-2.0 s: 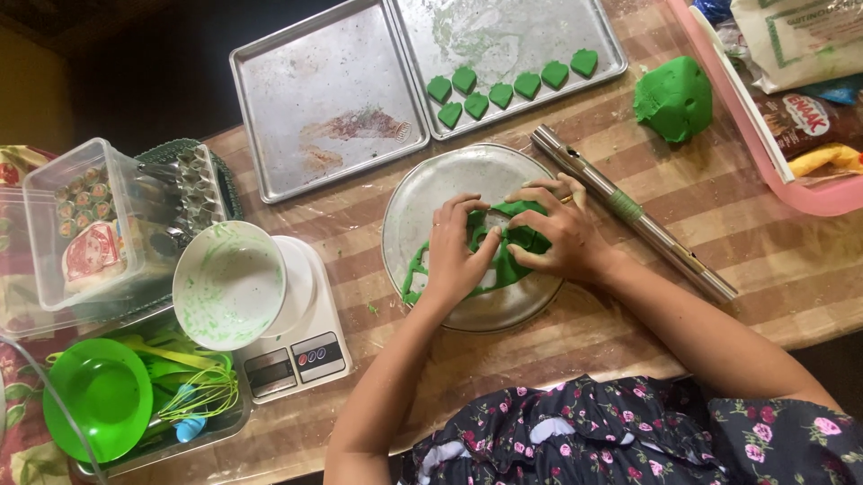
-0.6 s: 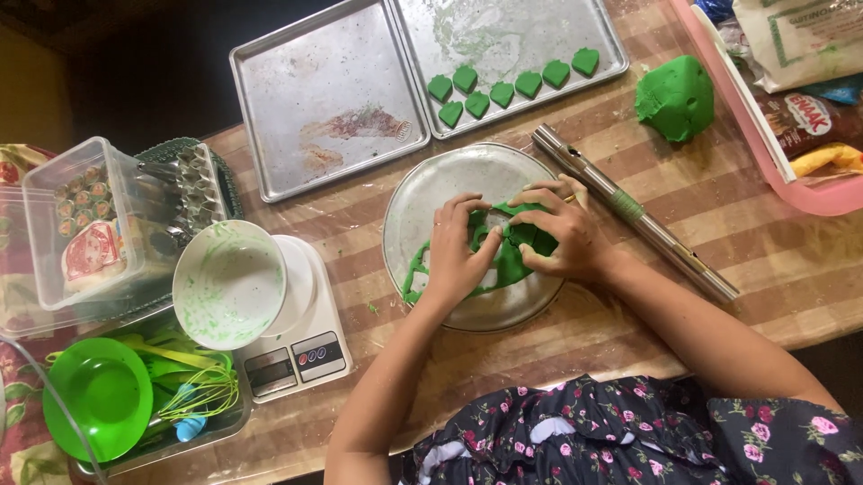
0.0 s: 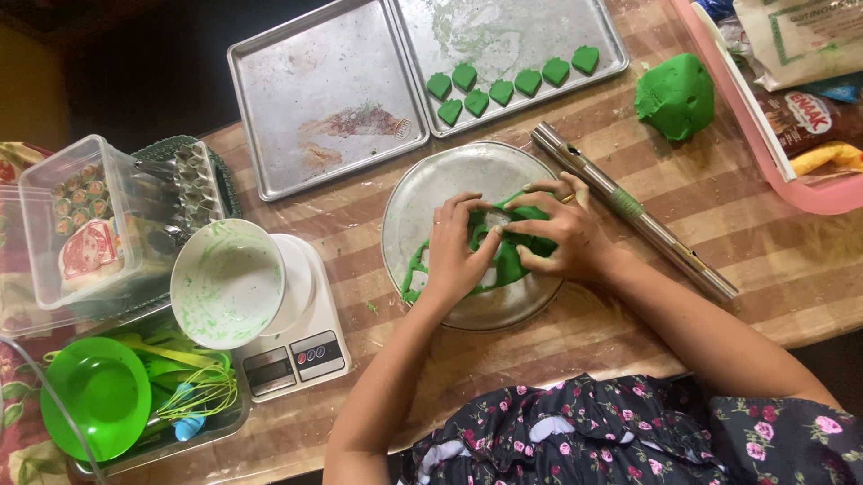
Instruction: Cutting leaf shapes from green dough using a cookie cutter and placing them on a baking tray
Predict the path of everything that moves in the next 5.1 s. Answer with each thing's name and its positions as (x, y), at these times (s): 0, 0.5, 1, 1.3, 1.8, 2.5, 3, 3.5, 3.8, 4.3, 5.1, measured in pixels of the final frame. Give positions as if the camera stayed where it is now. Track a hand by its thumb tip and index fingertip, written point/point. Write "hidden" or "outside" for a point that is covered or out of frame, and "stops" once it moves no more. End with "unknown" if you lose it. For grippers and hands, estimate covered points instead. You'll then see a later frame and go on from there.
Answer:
left hand: (498, 231)/(489, 209) (501, 233)/(498, 215) (519, 246)/(514, 228) (518, 245)/(512, 227) (519, 246)/(506, 218) (519, 246)/(505, 218) (519, 247)/(506, 218) (521, 250)/(507, 216) (521, 249)/(510, 216) (519, 248)/(516, 223) (507, 248)/(506, 236)
right hand: (518, 247)/(509, 230) (523, 242)/(519, 223) (530, 238)/(530, 224) (531, 240)/(530, 224) (551, 241)/(538, 223) (550, 239)/(539, 223) (551, 242)/(539, 224) (552, 244)/(537, 225) (553, 243)/(538, 224) (558, 238)/(539, 216) (553, 244)/(535, 223)

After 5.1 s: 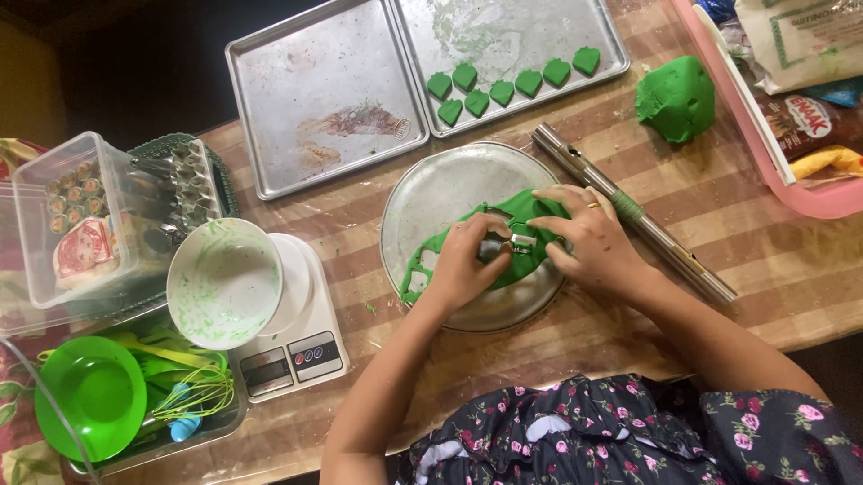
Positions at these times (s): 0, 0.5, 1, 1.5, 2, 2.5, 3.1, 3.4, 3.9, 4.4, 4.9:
small metal leaf cookie cutter: (519, 241) (486, 239) (482, 239) (482, 238) (484, 240) (484, 239) (482, 239) (474, 239) (469, 229) (465, 220) (460, 210)
left hand: (507, 249)/(507, 237) (489, 236)/(492, 226) (489, 234)/(491, 225) (488, 233)/(490, 225) (486, 232)/(489, 223) (485, 231)/(489, 223) (484, 230)/(488, 223) (482, 230)/(493, 228) (477, 228)/(492, 232) (480, 229)/(492, 231) (503, 240)/(502, 214)
right hand: (553, 245)/(535, 224) (523, 250)/(522, 224) (517, 240)/(524, 226) (515, 238)/(526, 230) (516, 236)/(524, 227) (518, 236)/(525, 229) (519, 233)/(528, 229) (518, 234)/(528, 235) (517, 235)/(524, 233) (517, 237)/(523, 232) (535, 222)/(530, 209)

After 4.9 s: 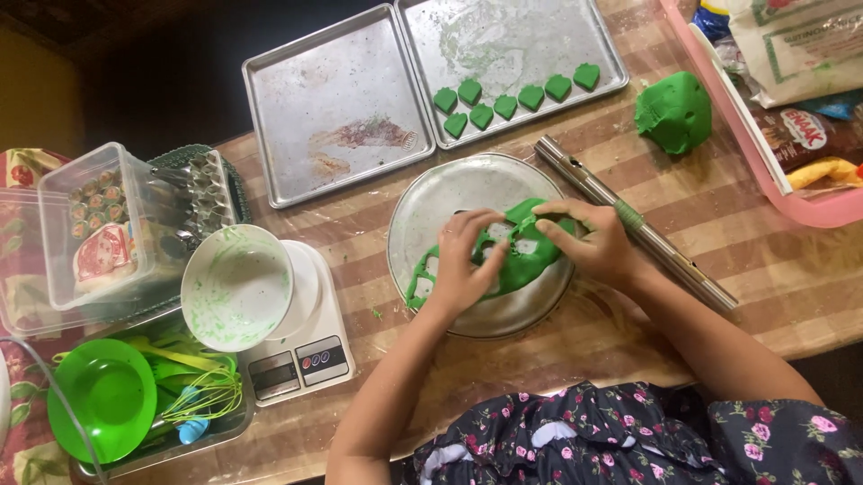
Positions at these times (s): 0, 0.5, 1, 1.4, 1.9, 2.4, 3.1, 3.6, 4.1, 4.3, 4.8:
green dough leaf cutout: (523, 225) (517, 239) (519, 244) (519, 237) (516, 239) (516, 236) (516, 243) (518, 241) (522, 235) stops
left hand: (506, 246)/(505, 220) (515, 252)/(514, 238) (516, 251)/(516, 238) (508, 243)/(508, 233) (508, 244)/(510, 235) (514, 254)/(505, 213) (509, 247)/(497, 205) (503, 247)/(491, 211) (512, 252)/(507, 225) (514, 252)/(512, 233) (509, 244)/(513, 230)
right hand: (537, 229)/(532, 216) (525, 244)/(522, 230) (524, 251)/(523, 235) (529, 243)/(527, 238) (526, 244)/(527, 218) (529, 245)/(521, 244) (531, 246)/(525, 242) (534, 239)/(528, 232) (534, 237)/(528, 225) (533, 239)/(529, 222) (533, 246)/(537, 216)

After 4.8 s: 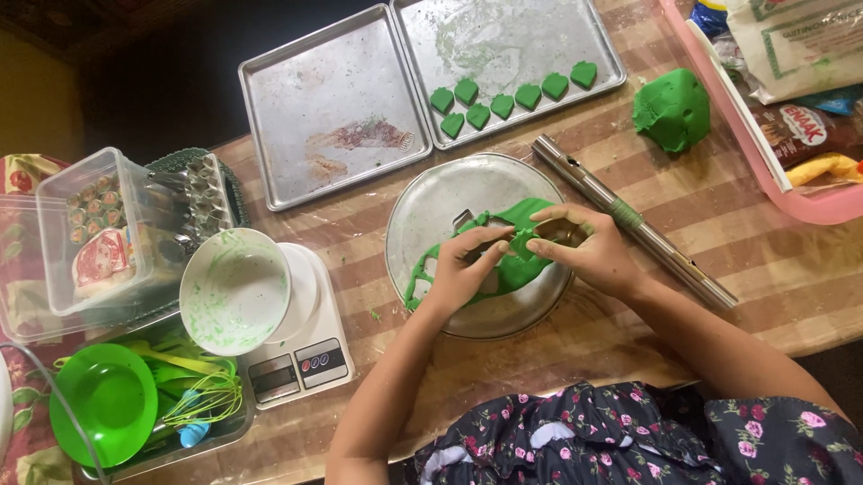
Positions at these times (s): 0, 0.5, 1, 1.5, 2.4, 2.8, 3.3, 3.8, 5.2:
right hand: (531, 247)/(534, 217) (532, 249)/(532, 221) (526, 254)/(526, 220) (528, 251)/(526, 229) (532, 246)/(533, 247) (532, 244)/(532, 250) (532, 242)/(534, 247) (533, 246)/(533, 238) (527, 253)/(527, 245)

